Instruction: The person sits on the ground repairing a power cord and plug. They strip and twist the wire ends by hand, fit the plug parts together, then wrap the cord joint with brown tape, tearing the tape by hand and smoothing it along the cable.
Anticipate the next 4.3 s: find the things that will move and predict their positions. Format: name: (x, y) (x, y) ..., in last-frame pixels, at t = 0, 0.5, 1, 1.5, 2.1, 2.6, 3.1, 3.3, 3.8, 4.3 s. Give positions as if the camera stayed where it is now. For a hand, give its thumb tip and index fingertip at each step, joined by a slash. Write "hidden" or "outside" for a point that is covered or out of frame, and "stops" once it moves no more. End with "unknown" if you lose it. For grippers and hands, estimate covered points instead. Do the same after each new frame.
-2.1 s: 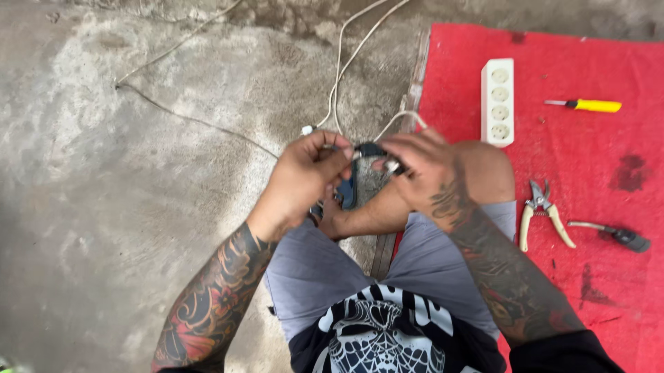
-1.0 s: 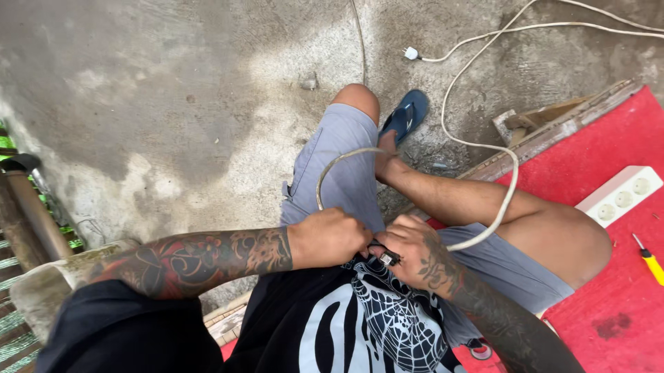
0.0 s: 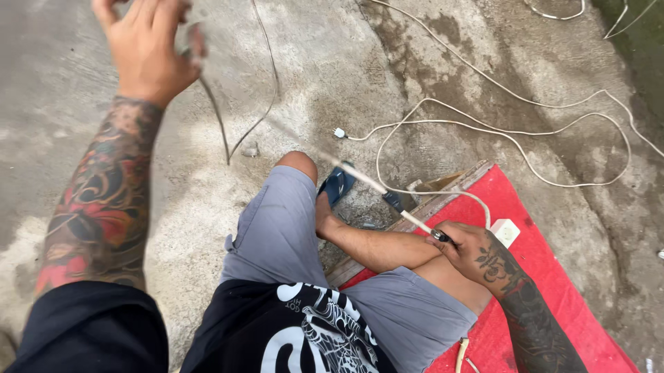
white power cord with taped joint: (393, 201) (372, 228) (367, 231) (362, 203) (365, 221) (389, 171) (389, 182) (393, 195) (430, 217) (418, 272)
purple lighter: (441, 236) (409, 250) (444, 250) (487, 364) (488, 369) stops
orange tape dispenser: hidden hidden hidden hidden hidden (662, 172) (651, 265) (652, 353) (486, 335) (406, 357)
roll of brown tape: hidden hidden hidden hidden hidden outside outside outside (549, 351) (431, 319)
left hand: (213, 22)/(212, 17) (216, 188)/(222, 154) (364, 235)/(367, 236) (363, 213)/(373, 219) (369, 229)/(384, 234) (386, 175)/(402, 178) (386, 187)/(397, 188) (388, 200)/(397, 203) (421, 227)/(437, 218) (398, 280)/(431, 273)
right hand: (437, 245)/(440, 240) (418, 263)/(415, 252) (459, 258)/(468, 243) (512, 363)/(517, 371) (578, 208)/(656, 196) (625, 151)/outside (639, 213)/outside (649, 293)/outside (504, 339)/(531, 339) outside/(438, 367)

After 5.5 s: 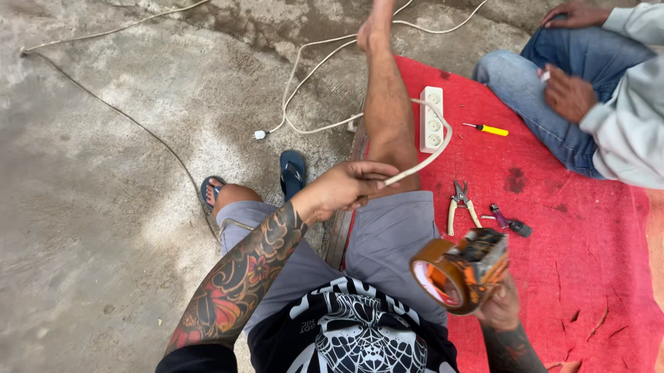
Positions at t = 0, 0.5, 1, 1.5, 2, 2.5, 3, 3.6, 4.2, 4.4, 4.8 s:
white power cord with taped joint: (373, 186) (402, 163) (425, 151) (431, 160) (427, 168) (434, 158) (425, 172) (422, 161) stops
orange tape dispenser: (479, 264) (431, 224) (414, 253) (408, 260) (388, 247) (400, 243) (404, 257) (408, 275) (403, 255) (401, 259) (400, 245)
roll of brown tape: (444, 278) (408, 238) (411, 213) (407, 219) (392, 217) (400, 218) (395, 231) (378, 260) (399, 213) (395, 223) (396, 210)
left hand: (386, 190)/(400, 175) (398, 166)/(401, 161) (408, 189)/(411, 178) (409, 194)/(410, 187) (393, 185)/(401, 179) (425, 172)/(420, 170) (416, 179)/(413, 175) (411, 158)/(407, 158) (414, 164)/(405, 164) (412, 168)/(402, 167) (409, 167)/(401, 162)
right hand: (498, 288)/(478, 242) (435, 234)/(421, 226) (418, 253)/(436, 226) (410, 259)/(432, 236) (394, 259)/(403, 227) (408, 248)/(394, 239) (415, 265)/(397, 254) (408, 284)/(395, 277) (404, 261)/(408, 219) (400, 263)/(398, 227) (397, 250)/(396, 215)

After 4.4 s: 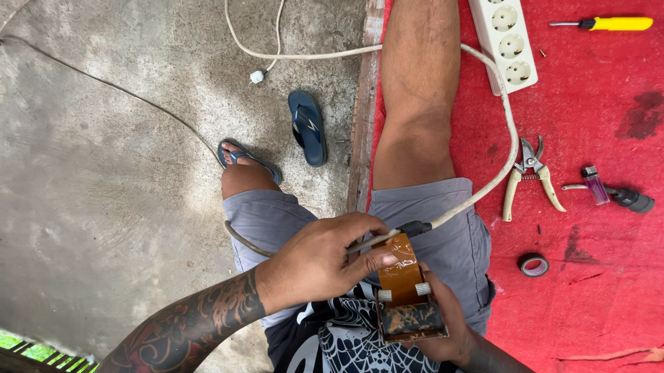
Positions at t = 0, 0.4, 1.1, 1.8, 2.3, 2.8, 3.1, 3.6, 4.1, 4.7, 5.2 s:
white power cord with taped joint: (414, 228) (411, 226) (408, 229) (398, 228) (365, 200) (357, 209) (372, 230) (374, 172) (407, 190) (403, 199) (401, 202)
orange tape dispenser: (410, 309) (404, 303) (401, 291) (396, 285) (369, 251) (350, 218) (364, 188) (397, 219) (415, 226) (398, 225) (406, 254)
roll of brown tape: (399, 266) (395, 262) (388, 255) (377, 243) (349, 211) (340, 188) (357, 126) (376, 187) (421, 178) (417, 182) (416, 210)
left hand: (392, 261)/(386, 234) (391, 249)/(381, 233) (397, 257)/(377, 236) (388, 235)/(368, 242) (348, 201)/(327, 213) (327, 217)/(314, 222) (347, 242)/(339, 237) (339, 187)/(336, 156) (375, 200)/(368, 162) (394, 222)/(374, 150) (410, 221)/(379, 151)
right hand: (402, 332)/(407, 263) (395, 325)/(398, 262) (395, 322)/(392, 273) (399, 304)/(388, 285) (374, 266)/(376, 262) (346, 224)/(350, 202) (360, 183)/(363, 144) (419, 239)/(410, 190) (446, 233)/(435, 214) (417, 234)/(407, 232) (421, 263)/(412, 256)

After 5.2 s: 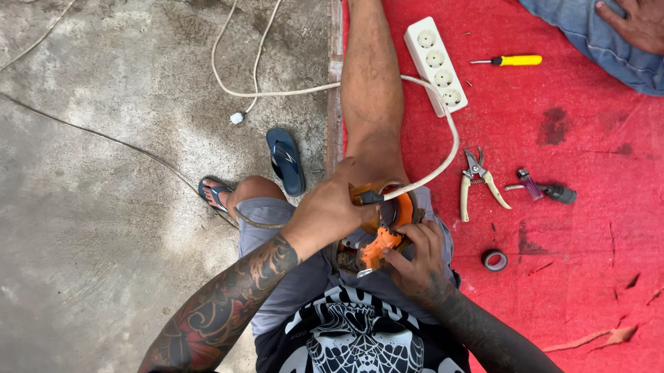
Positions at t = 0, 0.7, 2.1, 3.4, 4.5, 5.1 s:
white power cord with taped joint: (370, 198) (377, 203) (381, 193) (364, 189) (351, 228) (375, 220)
orange tape dispenser: (380, 245) (386, 254) (557, 265) stops
roll of brown tape: (384, 205) (384, 206) (362, 174) (318, 146) (357, 207) (386, 266)
left hand: (379, 212)/(349, 159) (384, 217)/(347, 164) (379, 203)/(327, 141) (342, 204)/(340, 209) (345, 230)/(349, 225) (346, 237)/(355, 217)
right hand: (395, 256)/(385, 246) (388, 264)/(385, 245) (463, 132)/(466, 131) (312, 124)/(312, 134) (337, 146)/(333, 202) (379, 225)/(370, 245)

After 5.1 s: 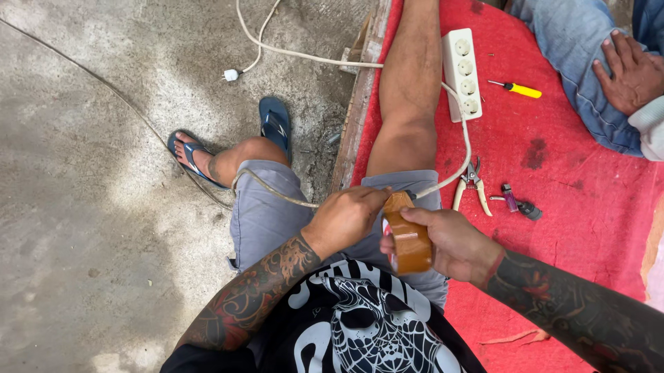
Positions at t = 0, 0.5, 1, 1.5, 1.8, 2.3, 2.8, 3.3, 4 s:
white power cord with taped joint: (408, 196) (407, 196) (409, 201) (403, 210) (391, 201) (401, 176) (399, 178) (395, 183) (390, 171)
roll of brown tape: (408, 240) (395, 231) (387, 226) (376, 187) (368, 169) (374, 148) (371, 147) (371, 149) (408, 138)
left hand: (375, 208)/(388, 190) (371, 206)/(372, 199) (387, 226)/(380, 206) (395, 215)/(378, 224) (383, 211)/(362, 220) (380, 196)/(371, 178) (388, 190)/(369, 191) (384, 192)/(374, 197) (370, 176)/(369, 129)
right hand: (409, 201)/(393, 220) (402, 217)/(384, 229) (388, 229)/(378, 228) (380, 223)/(375, 211) (370, 201)/(374, 190) (376, 185)/(378, 169) (377, 183)/(381, 166) (384, 185)/(378, 173) (436, 95)/(420, 119)

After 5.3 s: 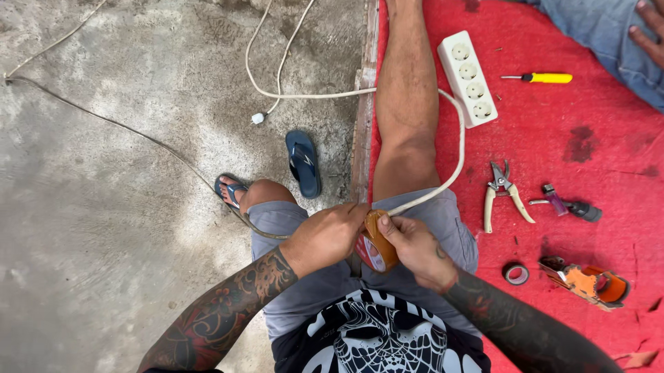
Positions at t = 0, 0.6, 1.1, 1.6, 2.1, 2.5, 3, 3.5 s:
white power cord with taped joint: (380, 214) (386, 225) (376, 221) (378, 211) (365, 199) (376, 202) (386, 220) (374, 226)
roll of brown tape: (379, 242) (378, 230) (365, 189) (361, 181) (376, 161) (387, 176) (406, 249) (385, 258)
left hand: (358, 229)/(362, 216) (381, 250)/(364, 229) (367, 227)/(361, 231) (370, 214)/(360, 191) (369, 196)/(355, 165) (378, 213)/(365, 167) (359, 239)/(370, 217) (352, 241)/(359, 224)
right hand: (381, 218)/(366, 230) (384, 236)/(376, 236) (376, 223)/(367, 205) (371, 209)/(365, 195) (392, 219)/(388, 195) (388, 131)/(378, 154) (402, 201)/(383, 233) (384, 233)/(376, 251)

